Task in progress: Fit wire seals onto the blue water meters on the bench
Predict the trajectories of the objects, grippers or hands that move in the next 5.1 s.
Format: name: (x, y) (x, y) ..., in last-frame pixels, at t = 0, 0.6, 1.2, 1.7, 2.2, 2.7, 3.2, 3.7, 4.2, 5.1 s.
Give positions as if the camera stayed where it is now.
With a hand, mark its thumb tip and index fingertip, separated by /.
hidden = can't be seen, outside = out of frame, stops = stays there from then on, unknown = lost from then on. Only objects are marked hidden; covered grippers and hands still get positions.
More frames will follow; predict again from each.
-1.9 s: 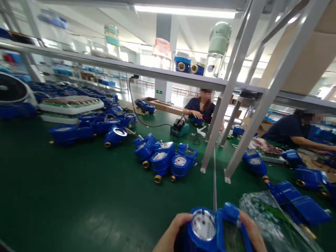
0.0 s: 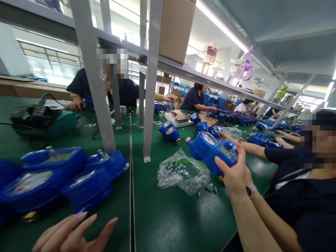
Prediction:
blue water meter: hidden (174, 226) (181, 207) (179, 208) (184, 211) (181, 207) stops
green wire seal with plastic tag: hidden hidden (205, 196) (268, 195) (222, 218) (194, 225) (192, 225) (192, 225) (191, 225) outside

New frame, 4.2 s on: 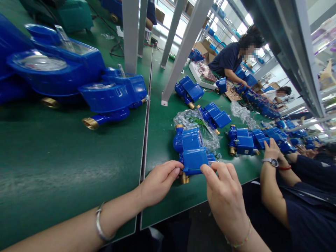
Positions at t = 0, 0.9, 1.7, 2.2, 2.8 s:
green wire seal with plastic tag: (196, 169) (208, 203) (197, 199) (194, 198) (193, 198)
left hand: (180, 170)/(185, 171) (175, 205)/(162, 211) (186, 196)/(178, 204) (185, 194)/(177, 201) (184, 193)/(179, 199)
right hand: (209, 174)/(201, 169) (217, 199)/(211, 202) (193, 212)/(210, 187) (193, 211)/(207, 190) (191, 213)/(205, 187)

